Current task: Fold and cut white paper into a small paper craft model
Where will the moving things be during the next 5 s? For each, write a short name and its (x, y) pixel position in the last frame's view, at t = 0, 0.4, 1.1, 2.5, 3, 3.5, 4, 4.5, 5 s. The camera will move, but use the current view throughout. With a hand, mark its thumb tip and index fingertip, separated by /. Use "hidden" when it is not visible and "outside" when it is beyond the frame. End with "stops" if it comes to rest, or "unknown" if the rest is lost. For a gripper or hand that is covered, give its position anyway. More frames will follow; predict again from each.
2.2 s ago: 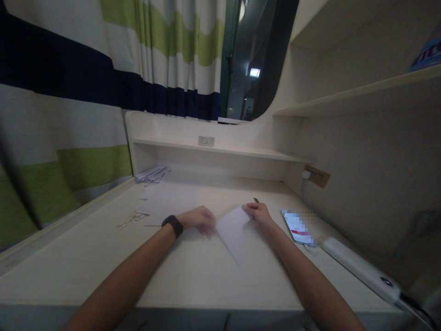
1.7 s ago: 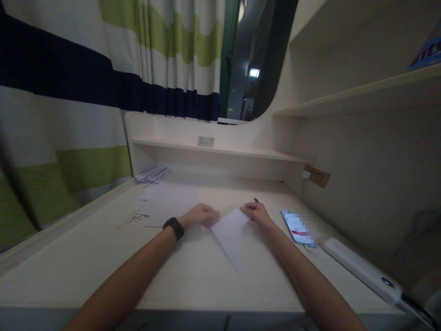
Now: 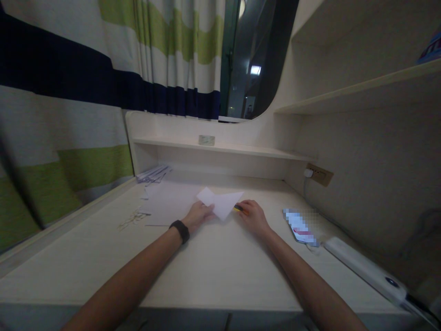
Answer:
folded white paper: (220, 203) (218, 200) (220, 200) (228, 218) (231, 220) (231, 223) stops
yellow utility knife: (240, 211) (236, 215) (233, 217) (254, 226) (256, 230) stops
left hand: (215, 206)/(215, 200) (215, 204)/(213, 199) (217, 202)/(217, 201) (228, 230)/(235, 222) stops
right hand: (241, 212)/(236, 205) (232, 216)/(229, 210) (227, 220)/(225, 207) (238, 231)/(237, 225) (246, 232)/(241, 229) (242, 233)/(238, 229) (239, 240)/(233, 236) (241, 241)/(234, 235) (241, 235)/(237, 231)

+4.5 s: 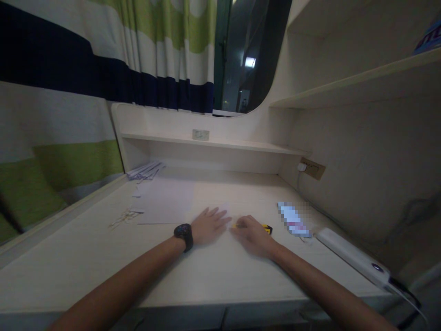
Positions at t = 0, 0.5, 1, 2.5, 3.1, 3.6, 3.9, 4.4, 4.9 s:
folded white paper: (227, 218) (227, 219) (228, 222) (223, 222) (228, 226) (227, 222) (229, 218) (221, 206) (220, 220)
yellow utility knife: (252, 227) (251, 228) (251, 227) (251, 225) (251, 226) (252, 226) (254, 225) (247, 216) (242, 219)
left hand: (226, 227)/(232, 219) (226, 228)/(232, 219) (225, 229)/(233, 220) (214, 221)/(216, 210) (230, 247)/(230, 223) (223, 227)/(229, 223) (224, 224)/(230, 218) (219, 202)/(222, 211) (221, 202)/(227, 212)
right hand: (237, 236)/(230, 230) (237, 230)/(233, 225) (236, 229)/(232, 228) (239, 231)/(233, 228) (240, 229)/(234, 225) (241, 228)/(235, 224) (243, 224)/(238, 222) (246, 219)/(241, 213) (240, 222)/(237, 214)

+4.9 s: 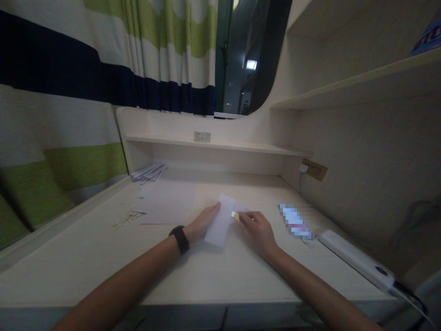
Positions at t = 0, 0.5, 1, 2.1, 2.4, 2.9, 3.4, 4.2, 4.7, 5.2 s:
folded white paper: (220, 221) (218, 211) (223, 210) (221, 204) (223, 214) (225, 222) (225, 225) (227, 227) (226, 227) (223, 228)
yellow utility knife: (243, 220) (234, 219) (240, 220) (239, 223) (243, 225) (250, 229) (250, 229) (247, 233) (249, 233) (252, 233)
left hand: (222, 203)/(228, 213) (213, 197)/(223, 202) (221, 207)/(224, 207) (224, 213)/(224, 216) (222, 213)/(218, 224) (222, 224)/(225, 216) (223, 225)/(226, 217) (224, 227)/(229, 219) (225, 230)/(229, 219) (223, 225)/(227, 216)
right hand: (240, 223)/(238, 215) (233, 225)/(228, 214) (238, 222)/(233, 218) (237, 225)/(238, 212) (239, 227)/(239, 218) (241, 229)/(237, 224) (239, 231)/(235, 227) (239, 234)/(238, 232) (238, 236)/(234, 235) (234, 236)/(231, 234)

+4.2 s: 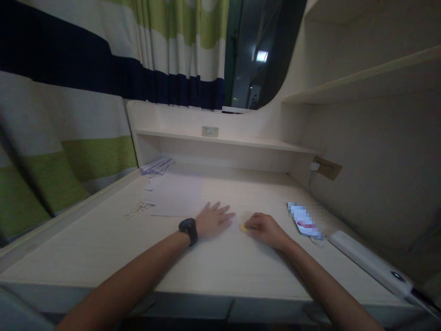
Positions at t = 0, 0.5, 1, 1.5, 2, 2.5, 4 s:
yellow utility knife: (254, 230) (256, 230) (259, 230) (258, 230) (258, 229) (255, 226) (266, 222)
right hand: (246, 230)/(244, 228) (244, 232)/(241, 231) (241, 232)/(238, 230) (241, 233)/(237, 229) (241, 233)/(237, 230) (240, 229)/(236, 228) (257, 218)/(262, 222)

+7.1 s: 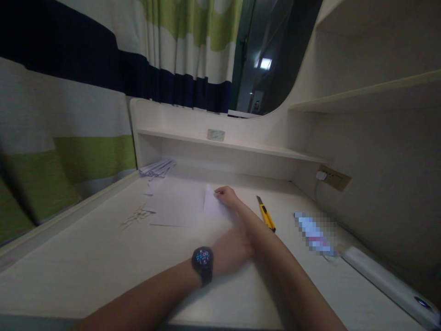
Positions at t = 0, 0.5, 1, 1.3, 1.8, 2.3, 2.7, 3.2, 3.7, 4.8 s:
folded white paper: (213, 200) (215, 200) (224, 209) (226, 211) (231, 219) (233, 218) (239, 211) (235, 204) (237, 204) (240, 204)
right hand: (216, 195)/(215, 194) (218, 192)/(217, 192) (228, 201)/(227, 201) (232, 201)/(231, 201) (248, 206)/(239, 211) (240, 219)/(236, 219) (250, 208)/(249, 206) (247, 216)/(248, 200) (246, 217)/(244, 211) (252, 209)/(250, 209)

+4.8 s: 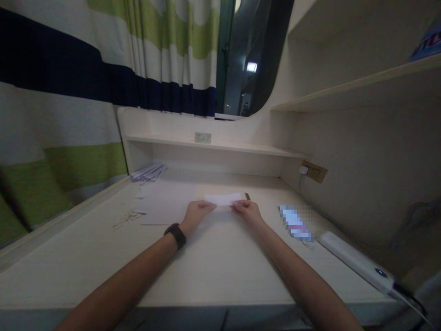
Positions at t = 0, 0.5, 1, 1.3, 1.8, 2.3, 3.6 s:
folded white paper: (224, 200) (215, 218) (219, 219) (218, 214) (217, 209) (222, 221) (220, 219)
left hand: (217, 205)/(216, 207) (221, 216)/(219, 210) (223, 214)/(218, 209) (222, 211)/(215, 207) (221, 212)/(221, 209) (215, 213)/(216, 212) (216, 213)/(218, 212)
right hand: (235, 203)/(234, 204) (230, 214)/(229, 214) (227, 209)/(224, 208) (225, 211)/(224, 214) (224, 210)/(226, 213) (229, 219)/(229, 220) (228, 215)/(226, 212)

